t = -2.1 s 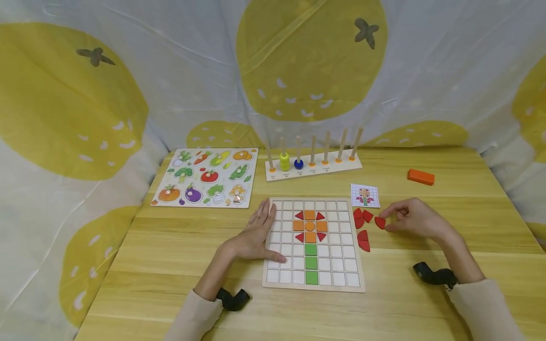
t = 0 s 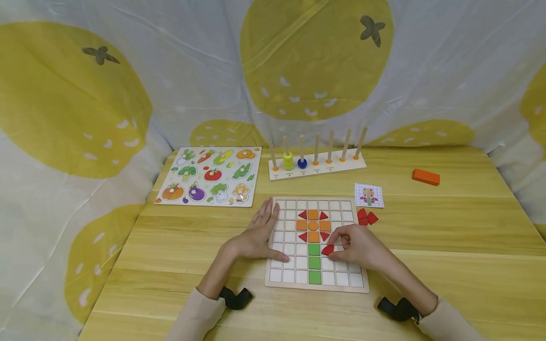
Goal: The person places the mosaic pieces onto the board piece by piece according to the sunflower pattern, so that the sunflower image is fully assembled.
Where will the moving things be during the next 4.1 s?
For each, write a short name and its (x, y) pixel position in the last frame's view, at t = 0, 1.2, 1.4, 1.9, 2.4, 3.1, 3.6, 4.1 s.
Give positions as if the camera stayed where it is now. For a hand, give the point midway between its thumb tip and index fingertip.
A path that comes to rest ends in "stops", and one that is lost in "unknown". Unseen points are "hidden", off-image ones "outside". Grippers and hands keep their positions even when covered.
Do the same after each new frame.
red quarter-circle mosaic piece: (373, 218) hidden hidden (373, 219) (375, 224) (376, 224) (377, 225) (363, 227)
right hand: (324, 253) (334, 239) (353, 224) (369, 222) (372, 226) (370, 228) (371, 228) (355, 232)

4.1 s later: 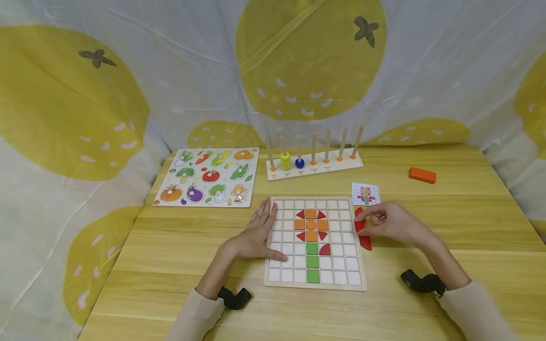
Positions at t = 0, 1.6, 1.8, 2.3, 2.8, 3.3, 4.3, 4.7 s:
red quarter-circle mosaic piece: (360, 225) (338, 249) stops
right hand: (353, 231) (333, 251) stops

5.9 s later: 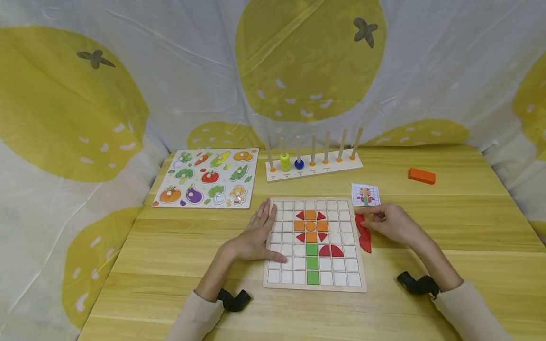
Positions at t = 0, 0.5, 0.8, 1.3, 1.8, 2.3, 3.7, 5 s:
red quarter-circle mosaic piece: (359, 219) (364, 228) (368, 229) (374, 230) (381, 229) (382, 230) (325, 262) (324, 263)
right hand: (355, 220) (360, 228) (366, 229) (371, 232) (374, 234) (378, 234) (319, 266) (355, 233)

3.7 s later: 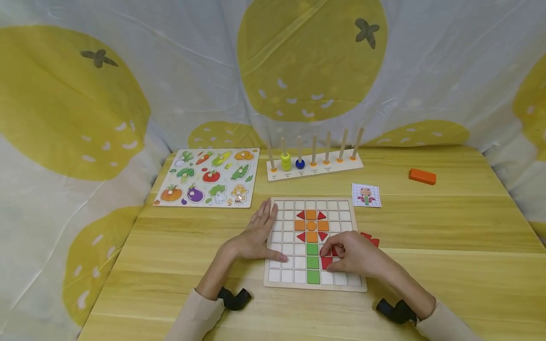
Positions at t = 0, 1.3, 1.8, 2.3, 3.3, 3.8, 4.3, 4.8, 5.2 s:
red quarter-circle mosaic piece: (366, 236) (366, 236) (363, 236) (363, 232) (367, 225) (358, 222) (306, 246) (302, 249) (299, 249)
red quarter-circle mosaic piece: (375, 242) (375, 242) (375, 242) (375, 238) hidden hidden (382, 232) stops
right hand: (319, 265) (355, 232) (361, 236) (361, 231) (362, 228) (351, 228) (301, 249) (294, 250) (292, 251)

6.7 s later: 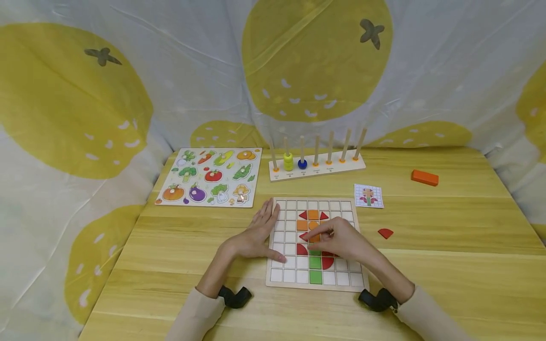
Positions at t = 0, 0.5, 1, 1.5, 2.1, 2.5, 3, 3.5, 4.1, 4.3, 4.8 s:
red quarter-circle mosaic piece: (386, 233) (383, 232) (381, 232) (379, 230) (376, 229) (346, 225) (293, 248) stops
right hand: (302, 246) (367, 229) (375, 234) (375, 235) (374, 232) (343, 229) (288, 252) (285, 252) (287, 248) (304, 239) (362, 244)

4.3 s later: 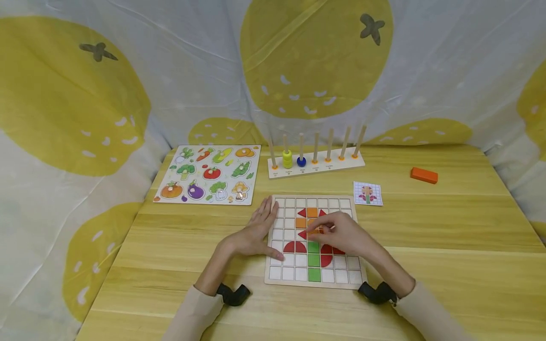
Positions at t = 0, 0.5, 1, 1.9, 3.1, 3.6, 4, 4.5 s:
red quarter-circle mosaic piece: (368, 248) (368, 249) (371, 239) (370, 231) (302, 257) stops
right hand: (303, 237) (361, 242) (366, 241) (365, 236) (297, 263) stops

